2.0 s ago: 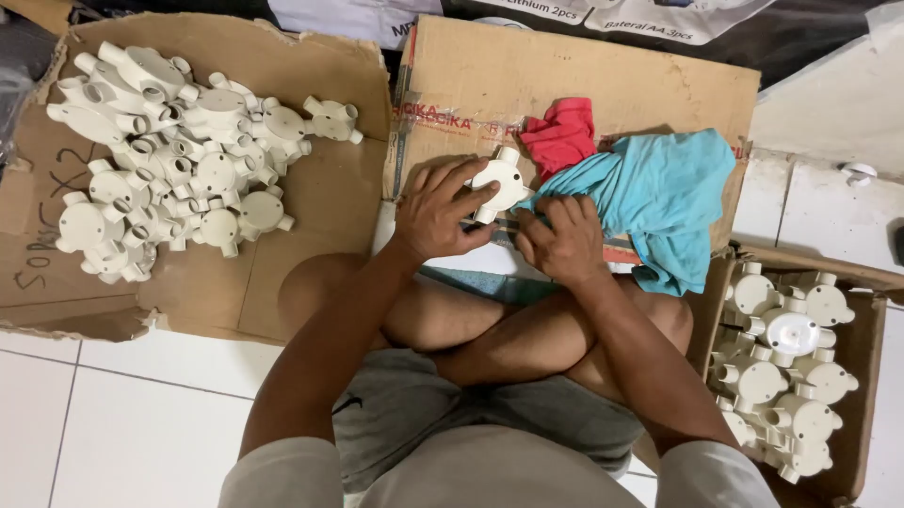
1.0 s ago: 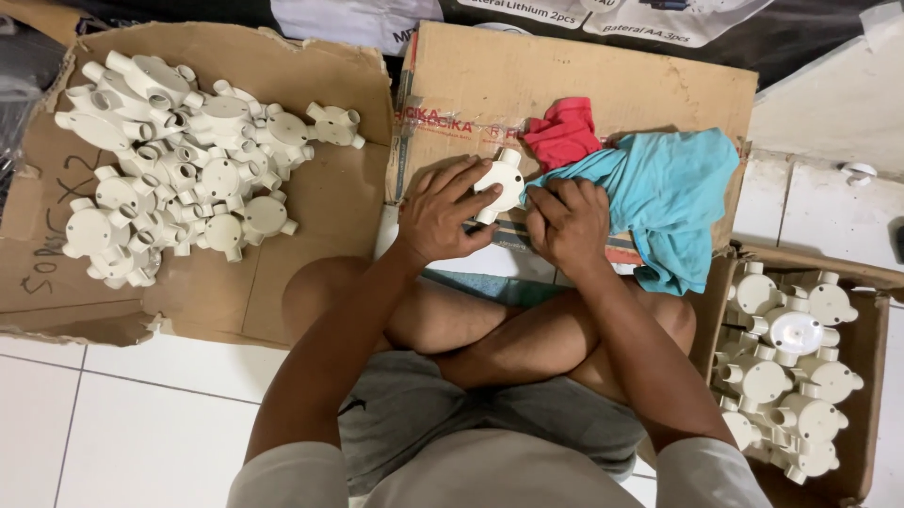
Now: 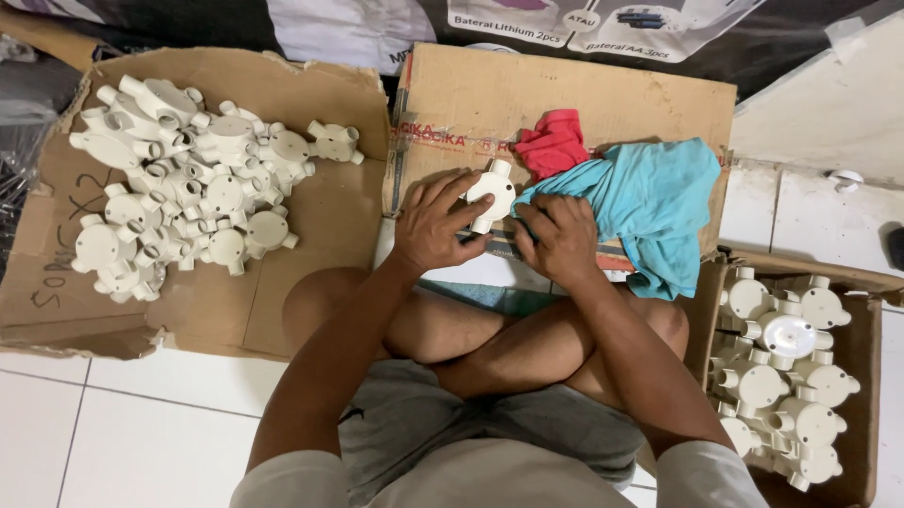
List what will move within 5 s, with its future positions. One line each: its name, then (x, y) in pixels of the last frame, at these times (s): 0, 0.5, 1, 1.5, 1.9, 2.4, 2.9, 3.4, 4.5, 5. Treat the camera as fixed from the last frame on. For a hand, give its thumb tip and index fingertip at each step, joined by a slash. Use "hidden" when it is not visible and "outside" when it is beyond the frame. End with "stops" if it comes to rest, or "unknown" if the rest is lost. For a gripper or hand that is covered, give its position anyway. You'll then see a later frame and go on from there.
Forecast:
left hand: (491, 231)/(494, 202) (492, 230)/(497, 198) (499, 236)/(503, 184) (502, 237)/(501, 179) (509, 235)/(503, 181) (514, 231)/(496, 183) (520, 240)/(489, 168) (509, 225)/(491, 168) (503, 217)/(491, 169) (490, 233)/(495, 180)
right hand: (516, 220)/(517, 209) (516, 216)/(523, 193) (520, 212)/(523, 191) (528, 205)/(525, 195) (531, 211)/(523, 198) (528, 203)/(527, 200) (524, 202)/(517, 193) (528, 213)/(519, 208) (522, 220)/(525, 209) (519, 208)/(512, 199)

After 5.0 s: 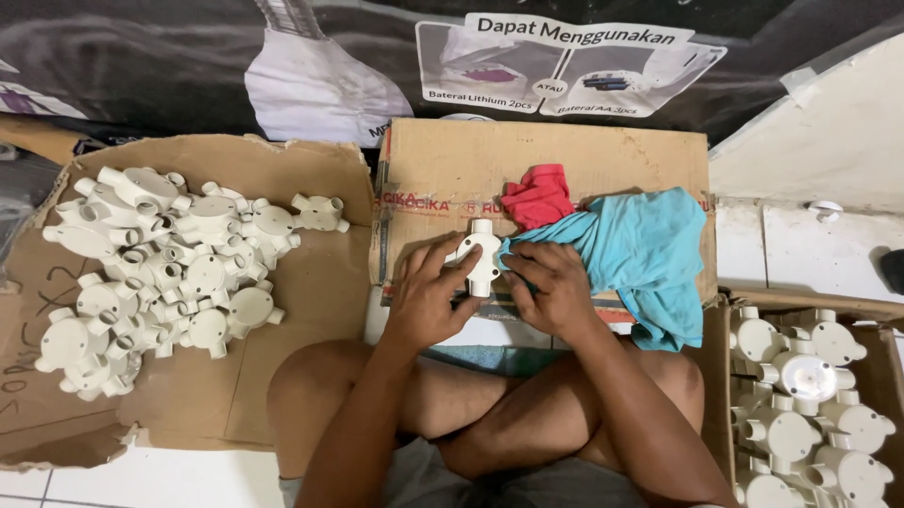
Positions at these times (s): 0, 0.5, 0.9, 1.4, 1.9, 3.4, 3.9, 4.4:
white plastic junction box: (480, 258) (481, 257) (481, 257) (481, 257) (481, 258) (488, 231) (489, 202) (487, 205)
turquoise cloth: (636, 251) (638, 252) (635, 252) (637, 250) (638, 249) (638, 246) (639, 230) (639, 229)
red cloth: (538, 196) (538, 196) (538, 196) (538, 196) (538, 196) (538, 196) (556, 140) (548, 131)
left hand: (481, 299)/(481, 246) (485, 298)/(480, 246) (490, 296)/(480, 246) (484, 295)/(481, 249) (483, 297)/(481, 249) (485, 273)/(493, 213) (497, 236)/(484, 189) (499, 239)/(484, 189)
right hand: (508, 273)/(500, 264) (513, 273)/(508, 268) (513, 267)/(510, 260) (514, 269)/(510, 251) (515, 273)/(507, 258) (516, 231)/(510, 217) (531, 209)/(532, 193) (522, 211)/(515, 196)

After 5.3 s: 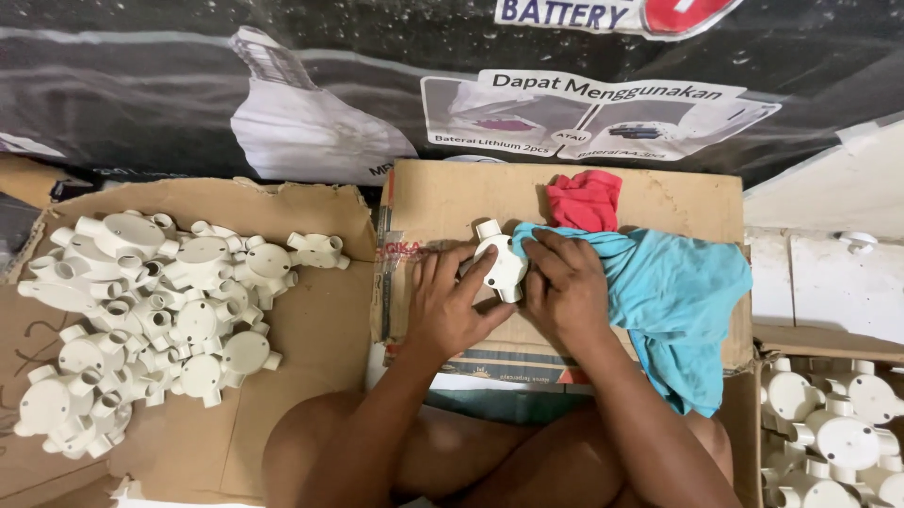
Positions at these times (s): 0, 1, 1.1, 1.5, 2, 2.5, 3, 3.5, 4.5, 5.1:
white plastic junction box: (500, 261) (502, 269) (500, 267) (493, 268) (491, 241) (492, 251) (495, 259) stops
red cloth: (583, 200) (583, 200) (583, 200) (583, 200) (583, 200) (583, 200) (583, 200) (572, 204) (563, 212) (563, 212)
left hand: (516, 297)/(494, 248) (492, 314)/(500, 273) (495, 308)/(495, 264) (507, 310)/(478, 259) (491, 285)/(467, 238) (497, 294)/(478, 254) (498, 305)/(485, 249) (501, 304)/(475, 243) (503, 298)/(481, 249) (500, 292)/(481, 247)
right hand: (537, 261)/(521, 245) (532, 279)/(515, 265) (524, 286)/(506, 273) (517, 288)/(504, 260) (513, 271)/(500, 246) (517, 273)/(502, 246) (534, 290)/(501, 257) (542, 264)/(520, 230) (522, 289)/(504, 267) (528, 273)/(514, 258)

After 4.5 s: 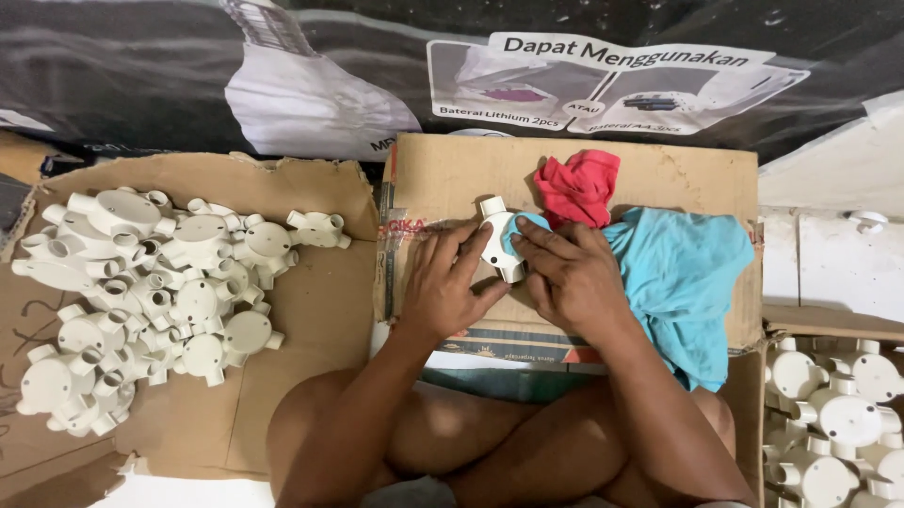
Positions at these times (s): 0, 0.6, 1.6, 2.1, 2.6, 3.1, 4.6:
white plastic junction box: (503, 240) (503, 236) (501, 231) (532, 248) (739, 336) outside outside
turquoise cloth: (677, 274) (678, 274) (675, 275) (656, 278) stops
left hand: (512, 276)/(490, 226) (508, 271)/(490, 223) (500, 268)/(484, 220) (525, 295)/(505, 235) (709, 394)/(738, 310) (890, 502)/outside (892, 489)/outside
right hand: (531, 267)/(513, 245) (537, 251)/(523, 236) (536, 248)/(522, 240) (557, 298)/(569, 220) (720, 404)/(787, 319) outside outside

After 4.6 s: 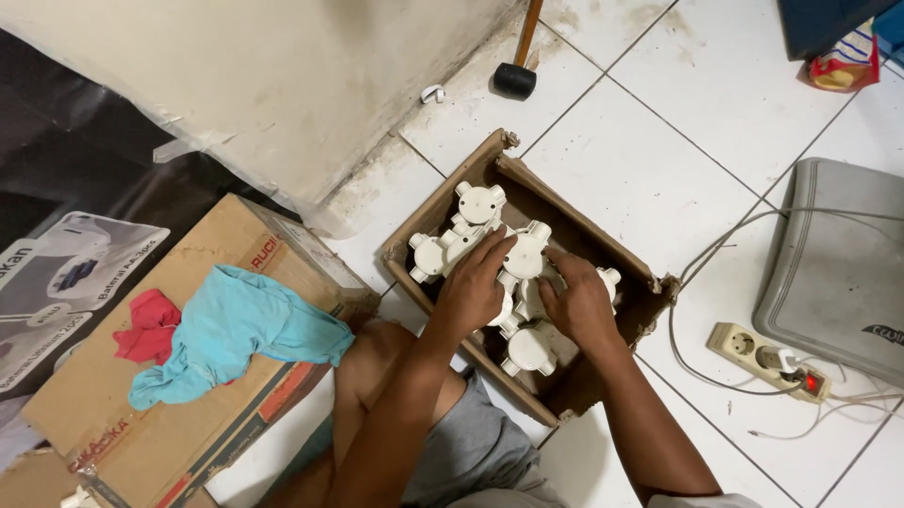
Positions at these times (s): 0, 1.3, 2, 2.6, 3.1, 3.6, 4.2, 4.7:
white plastic junction box: (525, 253) (518, 244) (558, 295) (596, 348) (589, 347) (577, 336) (574, 332) (570, 329)
left hand: (494, 281)/(513, 239) (504, 281)/(496, 236) (544, 335)/(538, 282) (574, 375)/(577, 337) (575, 381)/(577, 356) (571, 373)/(574, 345) (568, 373)/(575, 349) (567, 366)/(572, 346)
right hand: (539, 283)/(545, 251) (549, 255)/(540, 231) (584, 315)/(580, 287) (616, 371)/(620, 343) (601, 371)/(604, 353) (591, 361)/(594, 356) (592, 356)/(592, 363) (581, 341)/(587, 345)

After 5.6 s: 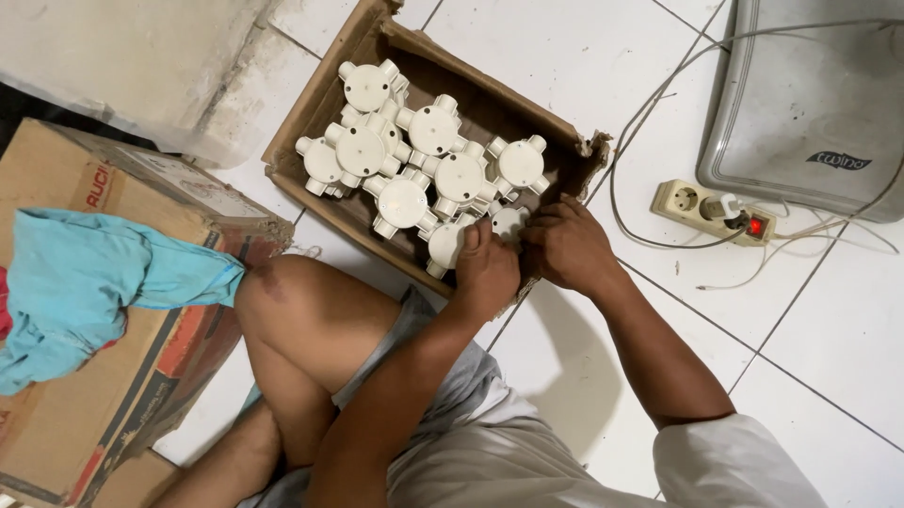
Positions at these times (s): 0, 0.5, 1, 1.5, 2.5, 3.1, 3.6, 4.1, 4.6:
white plastic junction box: (508, 224) (504, 224) (502, 226) (507, 226) (490, 233) hidden hidden hidden hidden
white plastic junction box: hidden hidden hidden hidden hidden (22, 493) (22, 493) (22, 493) (38, 466)
left hand: (505, 255)/(502, 259) (497, 262)/(493, 272) (500, 259)/(490, 262) (502, 259)/(495, 264) (477, 245)/(482, 213) (298, 296)/(260, 245) outside outside (56, 479)/(8, 481)
right hand: (531, 251)/(525, 239) (528, 245)/(533, 243) (515, 237)/(517, 234) (531, 244)/(536, 242) (509, 237)/(491, 207) (302, 274)/(291, 260) outside outside outside

